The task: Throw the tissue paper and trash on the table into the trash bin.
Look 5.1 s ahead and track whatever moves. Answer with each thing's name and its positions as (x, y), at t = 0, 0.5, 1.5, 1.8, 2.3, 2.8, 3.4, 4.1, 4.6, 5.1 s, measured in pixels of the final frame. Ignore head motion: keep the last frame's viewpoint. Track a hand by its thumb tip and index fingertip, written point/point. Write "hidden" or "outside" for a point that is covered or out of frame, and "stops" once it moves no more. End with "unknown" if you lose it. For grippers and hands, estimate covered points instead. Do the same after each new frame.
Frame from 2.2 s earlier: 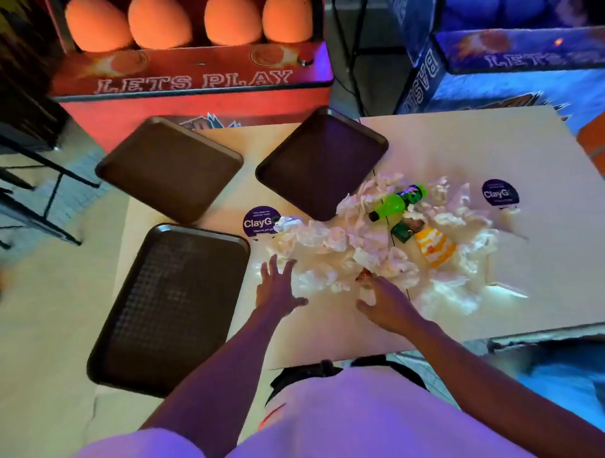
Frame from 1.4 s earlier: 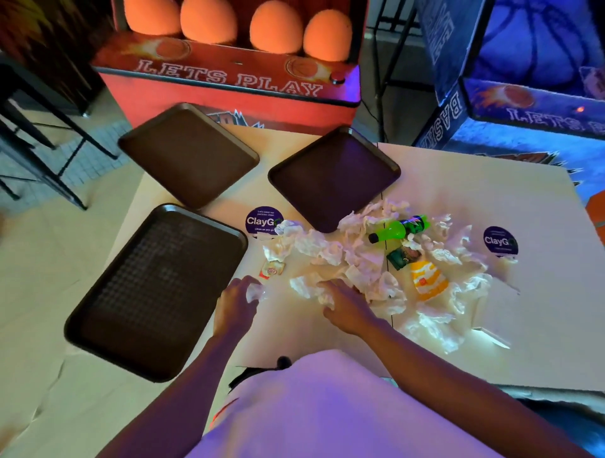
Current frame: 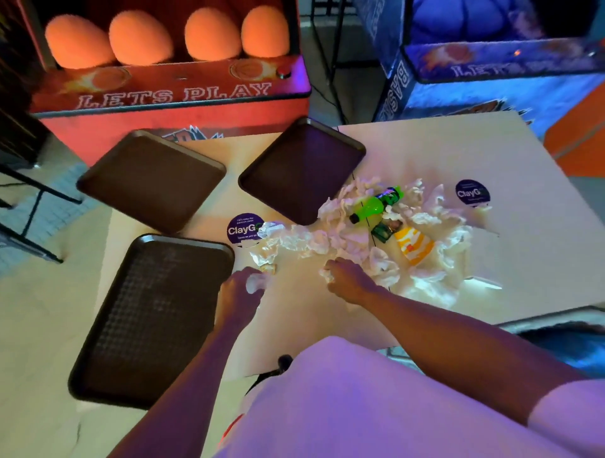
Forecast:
clear crumpled plastic wrap: (256, 282) (306, 278) (500, 316) (577, 346) (596, 372) outside outside outside stops
small crumpled white tissue: (327, 274) (388, 307) (591, 390) outside outside outside hidden hidden hidden hidden
left hand: (262, 288)/(263, 278) (314, 287)/(314, 275) (562, 344)/(540, 329) outside outside outside outside/(598, 346) (405, 300)/(404, 304) (339, 310)/(345, 311) (357, 304)/(364, 303)
right hand: (332, 287)/(328, 271) (379, 316)/(390, 303) (590, 391)/(599, 391) outside outside outside outside (466, 312)/(458, 307) (420, 299)/(436, 278) (413, 305)/(431, 268)

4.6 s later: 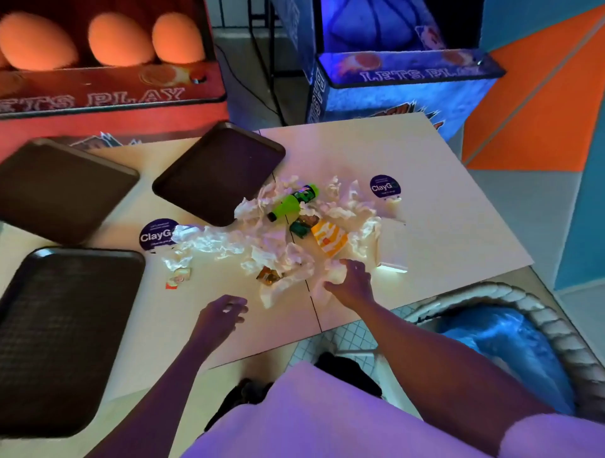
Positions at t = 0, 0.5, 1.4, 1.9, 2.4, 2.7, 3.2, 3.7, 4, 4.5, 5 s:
crumpled white tissue: (328, 280) (328, 280) (337, 271) (321, 269) (299, 256) (302, 265) (309, 269) (320, 271) (350, 284) (473, 332) (536, 394)
crumpled white tissue: (180, 246) (180, 246) (180, 246) (180, 246) (180, 246) (180, 246) (176, 237) (172, 219) (221, 205) (397, 251) (493, 323)
left hand: (241, 304)/(247, 305) (259, 296)/(266, 295) (268, 300)/(275, 299) (217, 285)/(224, 282) (175, 259)/(168, 225) (184, 263)/(191, 221) (171, 254)/(181, 231) (169, 231)/(168, 205) (220, 221)/(223, 193) (400, 269)/(417, 244) (512, 337)/(525, 319)
right hand: (324, 285)/(340, 264) (320, 291)/(338, 256) (340, 275)/(338, 267) (321, 271)/(319, 275) (296, 259)/(293, 252) (301, 270)/(296, 262) (303, 272)/(299, 264) (313, 273)/(311, 266) (345, 285)/(345, 278) (485, 328)/(495, 329) (559, 397)/(567, 399)

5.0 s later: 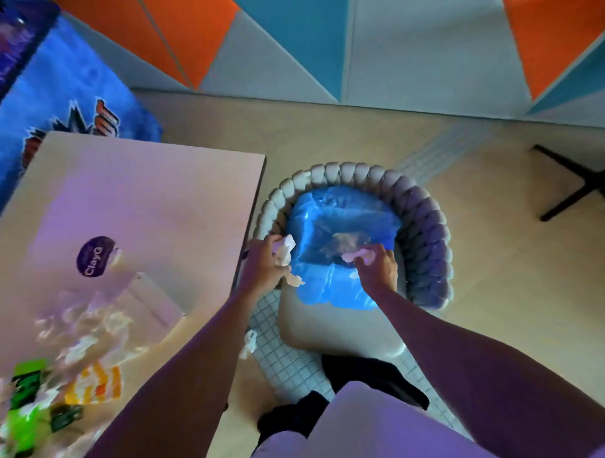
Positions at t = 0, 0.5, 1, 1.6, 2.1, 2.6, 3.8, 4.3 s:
crumpled white tissue: (358, 256) (376, 234) (364, 242) stops
crumpled white tissue: (285, 253) (326, 234) (332, 242) stops
twisted white tissue: outside outside outside outside outside outside (130, 426) (142, 433)
left hand: (289, 270)/(283, 241) (334, 245)/(318, 207) (285, 260)/(280, 251) (147, 424)/(149, 418) outside outside outside outside
right hand: (357, 260)/(364, 251) (369, 236)/(386, 228) (345, 243)/(344, 239) (204, 352)/(202, 349) outside outside (106, 449)/(113, 442) outside/(116, 453)

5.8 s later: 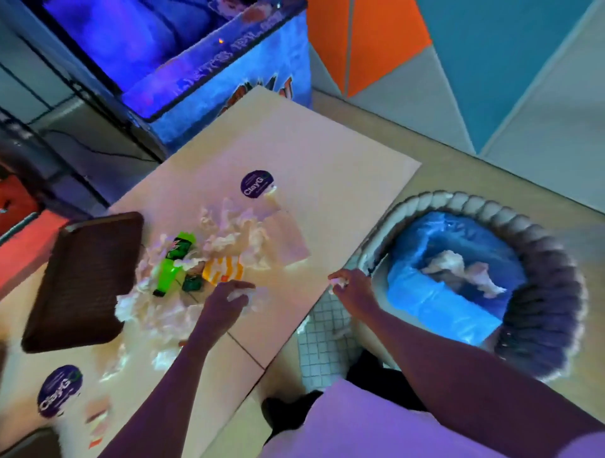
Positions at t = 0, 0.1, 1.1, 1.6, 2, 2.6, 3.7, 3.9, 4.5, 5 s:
twisted white tissue: (337, 281) (378, 276) (505, 267) hidden hidden hidden hidden hidden hidden hidden
large crumpled white tissue: (244, 297) (289, 281) (457, 254) (447, 263) stops
orange and white striped wrapper: (223, 270) (223, 270) (223, 270) (223, 270) (223, 270) (223, 270) (223, 274) (217, 272) (215, 277) (217, 307)
left hand: (246, 300)/(255, 289) (299, 289)/(298, 277) (472, 253)/(450, 229) (402, 266)/(395, 270) (278, 309)/(283, 304) (155, 403)/(161, 397) (146, 396)/(148, 392) (156, 403)/(157, 397) (175, 418)/(177, 410) (124, 411)/(126, 407)
right hand: (338, 289)/(331, 281) (376, 283)/(372, 274) (488, 281)/(500, 272) (429, 283)/(435, 291) (320, 290)/(322, 292) (211, 335)/(216, 335) (214, 284)/(213, 269) (213, 288)/(210, 262) (220, 296)/(212, 264) (211, 333)/(214, 300)

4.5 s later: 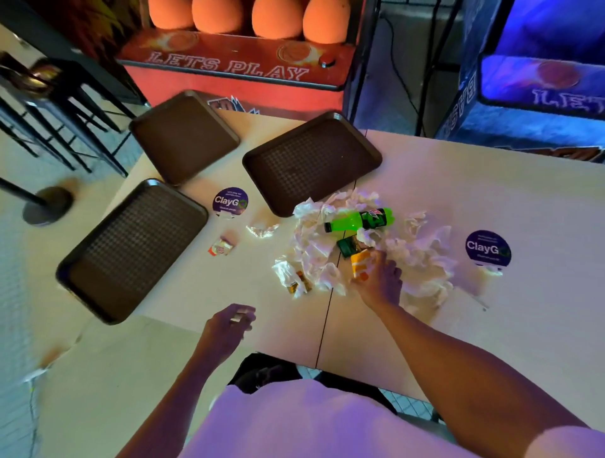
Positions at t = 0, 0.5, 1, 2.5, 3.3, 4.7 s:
orange and white striped wrapper: (362, 264) (344, 287) (327, 288) (361, 327) outside outside
small white and red sachet: (221, 246) (221, 246) (225, 247) (272, 250) outside hidden
left hand: (249, 318)/(255, 315) (235, 267)/(238, 266) (220, 256)/(225, 240) (279, 253)/(275, 249) outside (391, 390)/(388, 384)
right hand: (352, 285)/(376, 259) (321, 302)/(347, 285) (293, 295)/(321, 284) (328, 330)/(368, 333) outside (438, 455)/(440, 457)

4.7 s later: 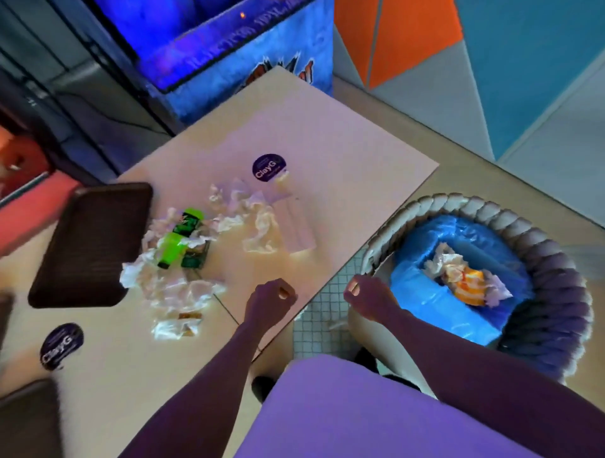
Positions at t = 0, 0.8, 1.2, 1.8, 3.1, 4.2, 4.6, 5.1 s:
white tissue with gold wrapper: (178, 326) (178, 326) (184, 321) (158, 341) (139, 352) (363, 240) (437, 247) (467, 251)
crumpled white tissue wad: (206, 292) (206, 292) (206, 292) (204, 289) (203, 289) (423, 245) (493, 283) (496, 280)
left hand: (296, 298)/(292, 297) (182, 329)/(152, 324) (188, 327)/(163, 323) (156, 346)/(152, 349) (134, 354)/(131, 358) (367, 241)/(355, 242) (446, 249)/(429, 248) (486, 248)/(465, 237)
right hand: (346, 293)/(351, 292) (209, 311)/(213, 310) (203, 309)/(207, 308) (185, 302)/(193, 277) (201, 300)/(202, 289) (435, 261)/(444, 255) (505, 295)/(515, 294) (503, 281)/(520, 276)

